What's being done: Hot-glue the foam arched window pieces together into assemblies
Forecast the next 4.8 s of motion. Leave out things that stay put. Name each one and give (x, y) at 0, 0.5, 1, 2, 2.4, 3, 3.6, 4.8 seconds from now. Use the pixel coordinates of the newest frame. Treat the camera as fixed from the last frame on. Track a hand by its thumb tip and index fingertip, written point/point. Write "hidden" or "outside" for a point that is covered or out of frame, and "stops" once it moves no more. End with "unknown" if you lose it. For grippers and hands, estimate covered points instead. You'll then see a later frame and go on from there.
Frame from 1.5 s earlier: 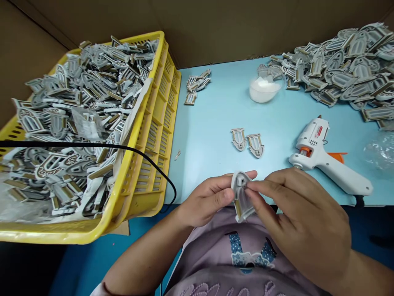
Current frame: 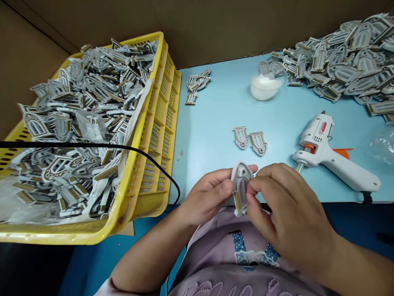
foam arched window piece: (242, 189) (235, 186) (237, 187) (245, 188) (250, 190) (248, 188) (254, 187) (253, 182)
left hand: (232, 180)/(255, 170) (220, 173)/(247, 170) (224, 177)/(250, 171) (234, 179)/(259, 172) (242, 183)/(262, 174) (238, 175)/(263, 173) (250, 179)/(271, 177) (252, 177)/(265, 170)
right hand: (258, 193)/(254, 198) (285, 187)/(293, 207) (270, 218)/(252, 222) (266, 203)/(258, 202) (259, 207)/(256, 208) (238, 216)/(238, 200) (266, 204)/(260, 213) (260, 201)/(259, 207)

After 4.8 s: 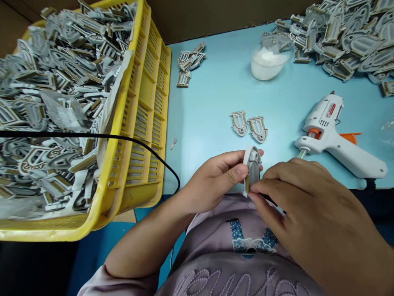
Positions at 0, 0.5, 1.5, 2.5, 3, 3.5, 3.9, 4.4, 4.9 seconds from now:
foam arched window piece: (252, 171) (244, 169) hidden hidden hidden hidden hidden hidden hidden
left hand: (251, 166)/(266, 157) (243, 162)/(261, 153) (218, 156)/(240, 144) (217, 218)/(214, 173) (223, 230)/(219, 194) (227, 233)/(225, 205) (228, 234)/(226, 193) (200, 184)/(215, 149) (206, 171)/(231, 150)
right hand: (259, 191)/(258, 197) (259, 176)/(258, 184) (261, 209)/(252, 208) unknown

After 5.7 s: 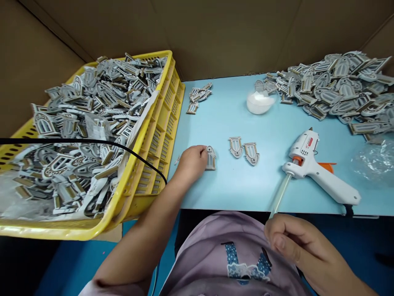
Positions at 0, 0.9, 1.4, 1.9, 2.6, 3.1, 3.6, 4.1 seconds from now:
foam arched window piece: (209, 159) (206, 151) stops
foam arched window piece: (235, 147) (246, 181) (244, 193) (232, 185) (242, 198) (240, 195) (230, 180) (237, 182)
left hand: (207, 152)/(211, 154) (250, 189)/(240, 176) (234, 185)/(257, 193) (228, 185)/(245, 192) (236, 197)/(257, 215) (231, 198)/(256, 204) (221, 185)/(238, 179) (229, 185)/(240, 187)
right hand: (270, 233)/(279, 256) (276, 194)/(264, 186) (256, 181)/(248, 191) (258, 206)/(245, 195) (261, 222)/(243, 212) unknown

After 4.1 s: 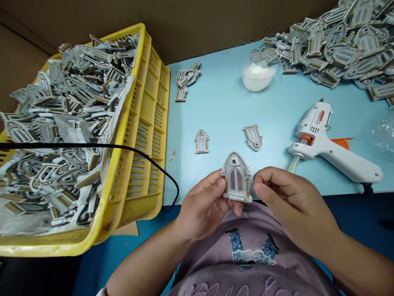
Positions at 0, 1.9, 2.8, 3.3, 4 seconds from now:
foam arched window piece: (236, 178) (231, 172) (225, 146) stops
foam arched window piece: (253, 137) (253, 137) (255, 151) (249, 201) (242, 190)
left hand: (227, 178)/(241, 180) (230, 173)/(226, 157) (226, 159)/(226, 149) (233, 194)/(264, 210) (239, 202)/(256, 186)
right hand: (256, 184)/(258, 200) (302, 175)/(290, 168) (261, 159)/(255, 132) (271, 193)/(243, 170) (254, 203)/(249, 188)

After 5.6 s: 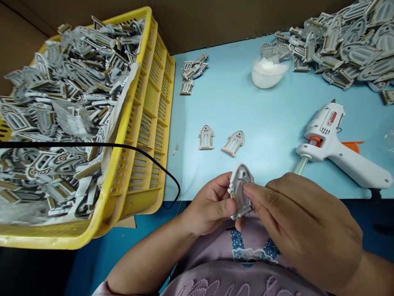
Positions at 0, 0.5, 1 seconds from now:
left hand: (236, 205)/(251, 188) (225, 191)/(250, 189) (228, 194)/(252, 185)
right hand: (259, 196)/(246, 188) (287, 186)/(292, 197) unknown

